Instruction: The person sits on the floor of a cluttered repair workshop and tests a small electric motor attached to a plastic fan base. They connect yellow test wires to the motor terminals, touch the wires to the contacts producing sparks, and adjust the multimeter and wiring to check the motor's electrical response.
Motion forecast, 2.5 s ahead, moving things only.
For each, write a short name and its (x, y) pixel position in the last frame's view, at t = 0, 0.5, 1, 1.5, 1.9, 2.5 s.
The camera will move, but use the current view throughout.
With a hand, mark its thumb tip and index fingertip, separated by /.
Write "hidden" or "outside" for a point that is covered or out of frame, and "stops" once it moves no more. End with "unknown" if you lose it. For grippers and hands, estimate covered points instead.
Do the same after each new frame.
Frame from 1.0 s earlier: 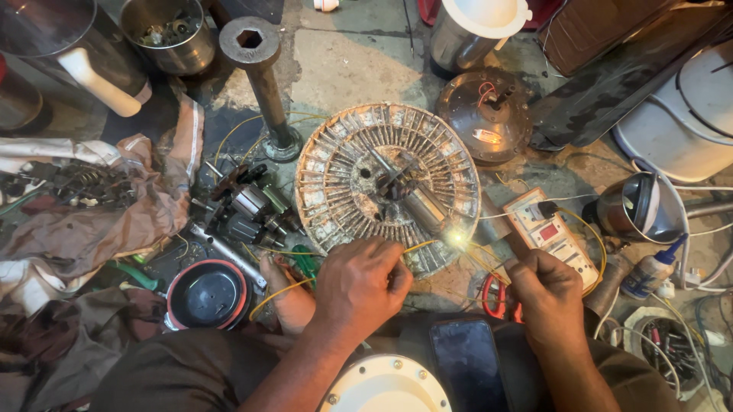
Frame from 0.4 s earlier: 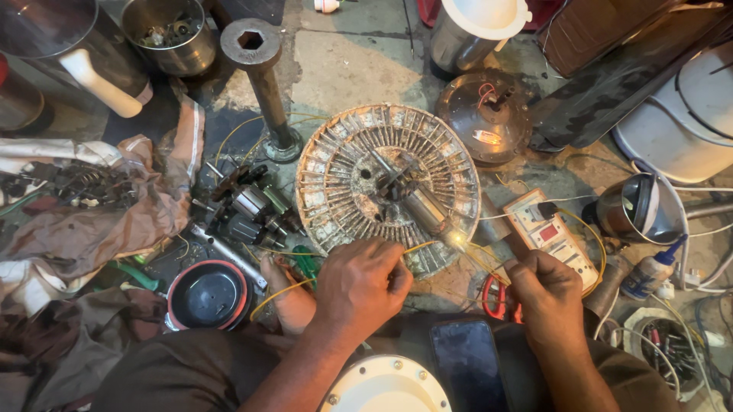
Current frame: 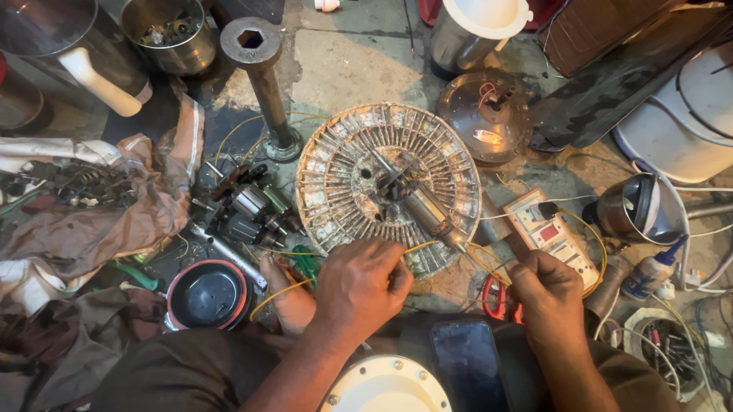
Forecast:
yellow test wire: (417, 246) (418, 246) (417, 246) (378, 228) (354, 244) (245, 222)
yellow test wire: (490, 267) (491, 267) (491, 266) (484, 263) (368, 253) (265, 223)
left hand: (402, 265)/(391, 266) (403, 265)/(393, 264) (403, 265)/(392, 264) (375, 250)/(373, 243) (349, 271)/(356, 264) (259, 253)/(263, 240)
right hand: (514, 265)/(517, 286) (515, 265)/(518, 286) (516, 265)/(518, 286) (510, 264)/(499, 282) (362, 302)/(364, 287) (510, 205)/(530, 184)

